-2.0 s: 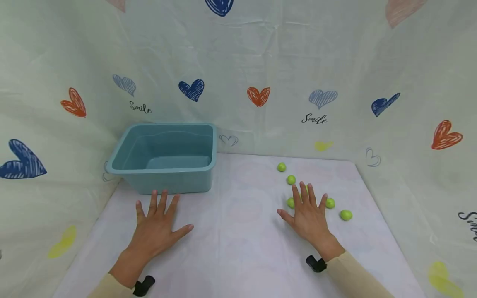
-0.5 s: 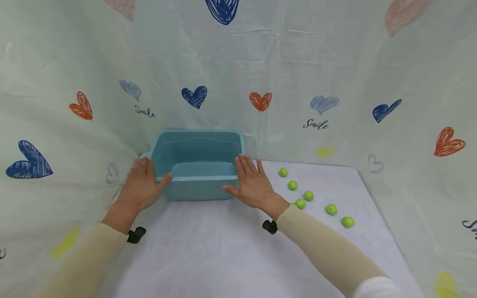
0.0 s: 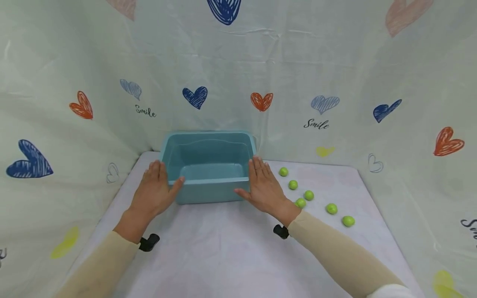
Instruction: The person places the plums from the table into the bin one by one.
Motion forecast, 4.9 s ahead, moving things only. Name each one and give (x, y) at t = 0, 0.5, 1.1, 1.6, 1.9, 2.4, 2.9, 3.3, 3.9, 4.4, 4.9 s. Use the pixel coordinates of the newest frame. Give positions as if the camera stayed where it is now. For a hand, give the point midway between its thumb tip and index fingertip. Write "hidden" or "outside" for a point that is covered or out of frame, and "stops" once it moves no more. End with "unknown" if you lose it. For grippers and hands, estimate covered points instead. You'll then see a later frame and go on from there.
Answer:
teal plastic bin: (208, 166) (209, 167) (210, 167) (215, 175) (218, 182) (218, 184) (218, 185) (227, 195) (229, 200) (226, 200) (226, 197)
left hand: (167, 172) (165, 166) (170, 171) (173, 181) (173, 192) (166, 180) (170, 182) (177, 193) (180, 199) (180, 197) (174, 200)
right hand: (241, 176) (242, 174) (243, 176) (248, 185) (252, 197) (263, 176) (261, 177) (270, 192) (275, 197) (270, 202) (271, 202)

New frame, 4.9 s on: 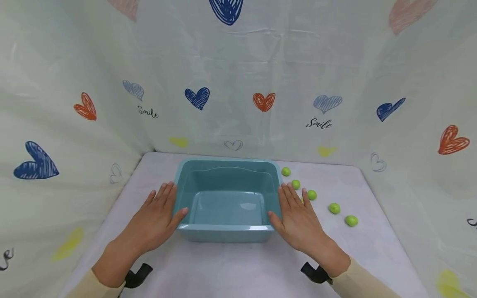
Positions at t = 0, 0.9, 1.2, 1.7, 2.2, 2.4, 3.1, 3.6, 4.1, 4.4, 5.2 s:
green plum: (351, 221) (351, 221) (351, 221) (351, 221) (351, 221) (351, 221) (351, 221) (351, 221) (351, 219) (353, 213) (324, 185)

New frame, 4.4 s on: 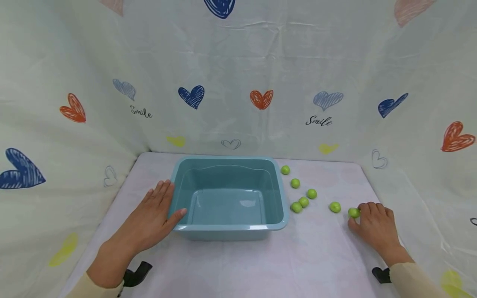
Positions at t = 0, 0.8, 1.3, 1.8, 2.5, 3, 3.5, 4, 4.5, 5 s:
green plum: (354, 213) (324, 185) (290, 166) (249, 182) (239, 196) stops
right hand: (358, 217) (329, 189) (293, 169) (251, 184) (239, 198) stops

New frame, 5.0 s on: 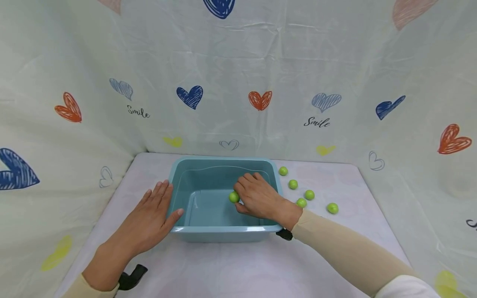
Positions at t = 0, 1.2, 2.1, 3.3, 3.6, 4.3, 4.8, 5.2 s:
green plum: (234, 196) (233, 216) stops
right hand: (235, 199) (235, 199) (236, 194) (329, 190) (337, 203) (337, 211) stops

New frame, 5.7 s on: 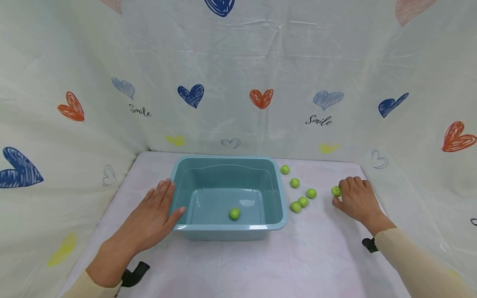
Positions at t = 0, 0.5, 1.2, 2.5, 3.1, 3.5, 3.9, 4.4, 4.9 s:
green plum: (337, 191) (328, 181) (289, 163) (242, 189) (241, 187) (240, 183) (235, 190) stops
right hand: (341, 195) (333, 185) (291, 165) (241, 191) (241, 189) (241, 186) (241, 185) (249, 176) (304, 173)

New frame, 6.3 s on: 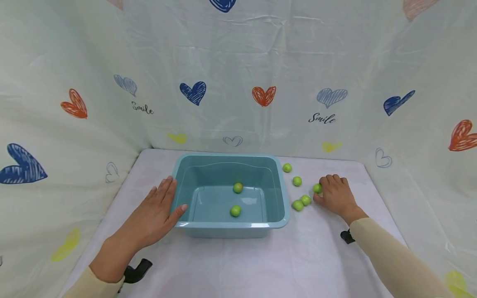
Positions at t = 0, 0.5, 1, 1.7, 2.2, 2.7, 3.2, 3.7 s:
green plum: (317, 189) (317, 185) (293, 159) (247, 181) (245, 184) (245, 184) (246, 184) (245, 207)
right hand: (320, 192) (319, 187) (295, 163) (246, 184) stops

